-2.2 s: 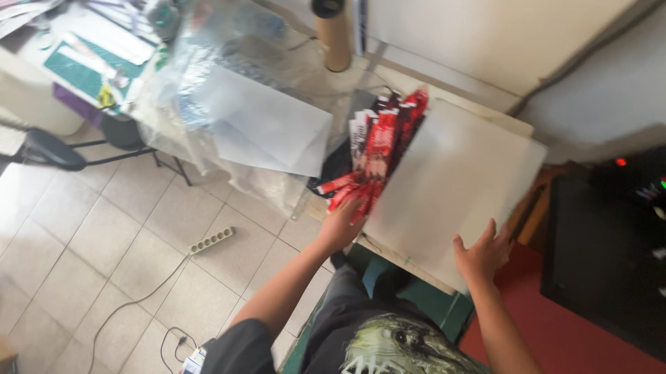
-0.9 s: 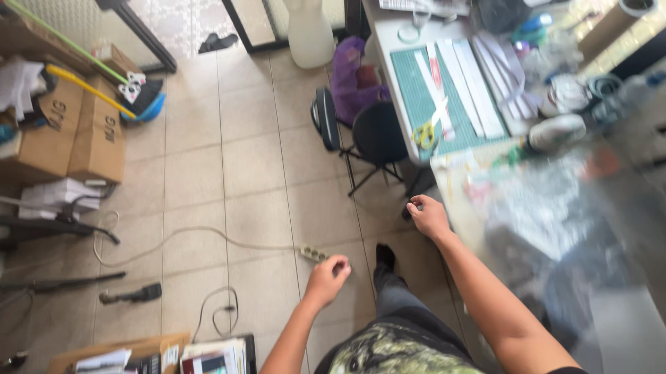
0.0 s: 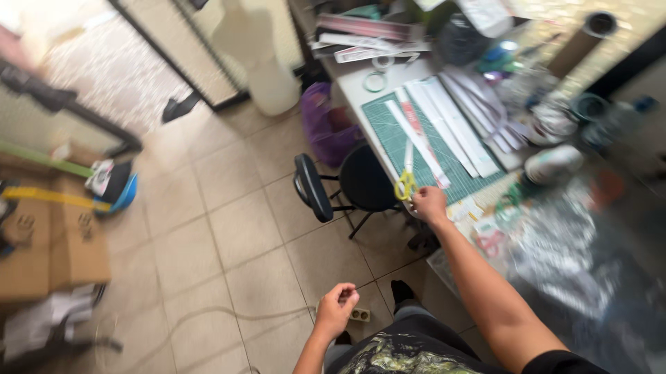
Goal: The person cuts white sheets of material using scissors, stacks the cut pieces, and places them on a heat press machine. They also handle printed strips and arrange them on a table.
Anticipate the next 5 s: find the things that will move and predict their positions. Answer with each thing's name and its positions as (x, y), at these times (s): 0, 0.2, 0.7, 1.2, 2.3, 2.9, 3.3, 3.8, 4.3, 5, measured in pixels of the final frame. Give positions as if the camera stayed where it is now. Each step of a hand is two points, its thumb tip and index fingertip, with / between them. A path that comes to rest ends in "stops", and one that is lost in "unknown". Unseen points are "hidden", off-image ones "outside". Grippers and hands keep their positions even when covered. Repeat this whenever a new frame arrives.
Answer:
yellow-handled scissors: (407, 177) (393, 227) outside outside outside outside outside outside outside outside
left hand: (355, 295)/(354, 289) (359, 285)/(363, 280) outside outside outside outside outside outside outside outside
right hand: (414, 193)/(413, 197) (399, 244)/(397, 240) outside outside outside outside outside outside outside outside

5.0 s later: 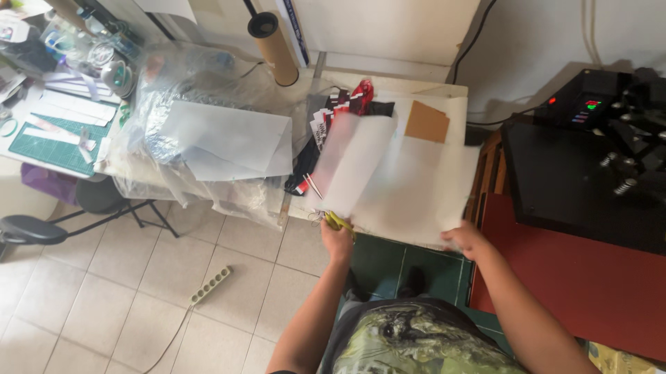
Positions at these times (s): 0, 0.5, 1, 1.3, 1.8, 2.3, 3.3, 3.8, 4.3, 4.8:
yellow-handled scissors: (329, 213) (319, 220) (308, 233) (355, 279) (372, 283) (385, 272) (388, 266) (388, 265) (390, 257) (393, 250)
stack of white sheets: (395, 185) (396, 186) (394, 192) (394, 187) (396, 184) (397, 190) (399, 194) (398, 196) stops
left hand: (349, 215)/(337, 215) (340, 213)/(328, 212) (330, 235)/(319, 238) (366, 296)/(357, 292) (381, 302)/(372, 294) (394, 288)/(387, 285) (394, 284)/(390, 280) (396, 278)/(392, 276) (398, 272)/(396, 269) (397, 265)/(402, 262)
right hand: (435, 230)/(435, 223) (398, 248)/(401, 242) (386, 231)/(385, 231) (396, 231)/(393, 235) (395, 230)/(394, 233) (393, 236)/(394, 235) (393, 241)/(394, 240) (399, 240)/(399, 237) stops

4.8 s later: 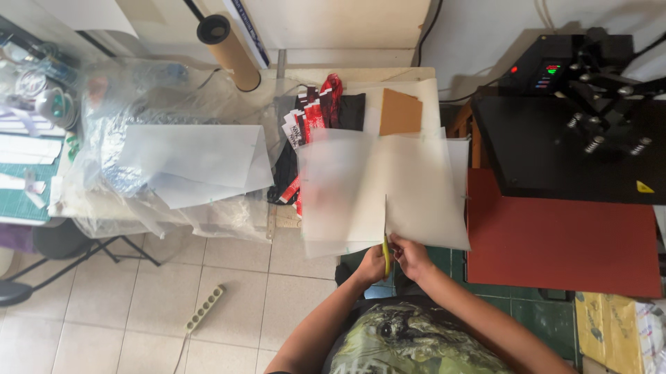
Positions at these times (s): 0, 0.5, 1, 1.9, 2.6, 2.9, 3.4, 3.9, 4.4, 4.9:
yellow-handled scissors: (386, 241) (387, 251) (382, 259) (374, 237) (374, 204) (374, 200) (366, 202) (366, 193) (365, 180) (369, 177)
stack of white sheets: (383, 192) (390, 192) (381, 197) (379, 135) (417, 116) (414, 114) (407, 105) (408, 110) (405, 109) (403, 115)
left hand: (393, 255)/(397, 251) (392, 263)/(388, 257) (390, 271)/(383, 270) (380, 247)/(369, 249) (378, 227)/(371, 223) (373, 223)/(371, 204) (367, 229)/(363, 211) (378, 215)/(370, 193) (368, 204)/(362, 188) (371, 203)/(364, 185)
right hand: (390, 228)/(390, 228) (420, 206)/(434, 198) (377, 154)/(377, 131) (405, 89)/(389, 80) (436, 34)/(428, 31) (428, 39)/(428, 36) (432, 68)/(414, 43) (426, 75)/(399, 47) (420, 88)/(392, 55) (418, 100)/(387, 62)

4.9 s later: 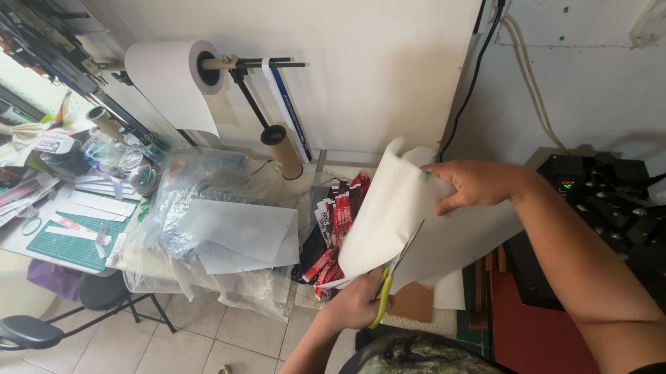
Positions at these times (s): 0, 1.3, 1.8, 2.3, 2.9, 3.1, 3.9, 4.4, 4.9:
yellow-handled scissors: (390, 274) (387, 278) (390, 273) (388, 279) (389, 280) (388, 276) (217, 228) (206, 237) (207, 241)
stack of white sheets: (421, 223) (415, 246) (414, 251) (406, 249) (411, 257) (409, 261) (448, 219) (431, 206) (446, 236)
left hand: (390, 301)/(384, 282) (390, 305)/(386, 286) (389, 297)/(386, 284) (386, 309)/(382, 294) (389, 307)/(383, 296) (388, 305)/(381, 293) (224, 238)/(216, 228) (214, 251)/(215, 254) (269, 225)/(259, 205)
right hand: (434, 213)/(409, 179) (426, 249)/(405, 219) (420, 257)/(405, 219) (426, 256)/(404, 231) (427, 268)/(405, 246) (424, 265)/(403, 243) (461, 191)/(451, 164) (463, 169)/(469, 135) (464, 216)/(461, 179)

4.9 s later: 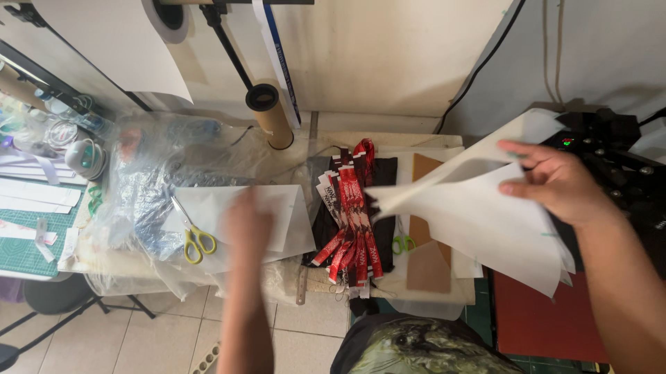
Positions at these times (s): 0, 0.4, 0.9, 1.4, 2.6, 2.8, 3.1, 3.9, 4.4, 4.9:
stack of white sheets: (484, 213) (469, 239) (563, 222) (540, 183) (523, 193) (555, 194) (483, 208) (587, 150) (445, 255) (448, 269)
translucent cut half sheet: (421, 286) (421, 286) (421, 286) (421, 286) (421, 286) (421, 286) (421, 286) (411, 296) (358, 265) hidden
left hand: (268, 207)/(253, 184) (409, 195)/(417, 184) (359, 232)/(371, 219) (418, 189)/(421, 178) (449, 213)/(451, 185) (460, 231)/(467, 210) (410, 213)/(411, 200) (395, 305)/(384, 310) (315, 262)/(315, 257) (400, 255)/(396, 250)
right hand: (508, 191)/(502, 148) (470, 215)/(455, 178) (510, 185)/(504, 163) outside/(593, 97) (524, 214)/(518, 194) (531, 219)/(527, 186) (485, 218)/(484, 200) (578, 182)/(597, 155) (447, 250)/(443, 247) (459, 242)/(446, 247)

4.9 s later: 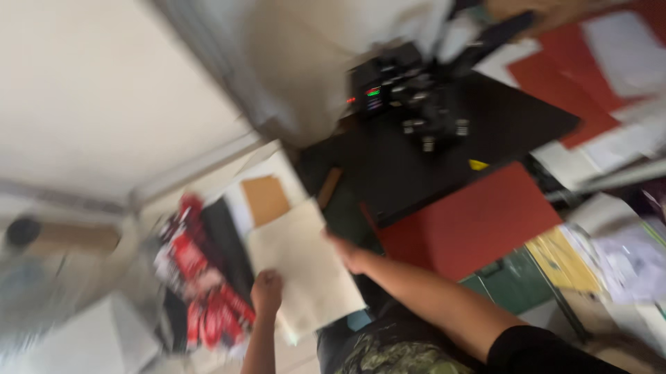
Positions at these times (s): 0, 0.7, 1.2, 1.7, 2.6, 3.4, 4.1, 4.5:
yellow-handled scissors: outside outside outside outside (299, 339) (325, 347) (320, 318) (326, 314)
stack of white sheets: (304, 270) (293, 251) (278, 251) stops
translucent white sheet: (88, 341) (88, 341) (88, 341) (99, 352) (307, 237) (284, 238) (290, 235) (293, 243)
left hand: (279, 271)/(277, 268) (192, 312)/(178, 309) outside outside (325, 356)/(315, 336) (347, 358)/(337, 349) (343, 323)/(335, 323) (347, 321)/(340, 321)
right hand: (319, 231)/(321, 237) (315, 229)/(322, 206) (198, 302)/(189, 295) (106, 294)/(113, 289) (358, 252)/(355, 255) (318, 262)/(318, 267) (323, 260)/(319, 258) (315, 278)/(316, 273)

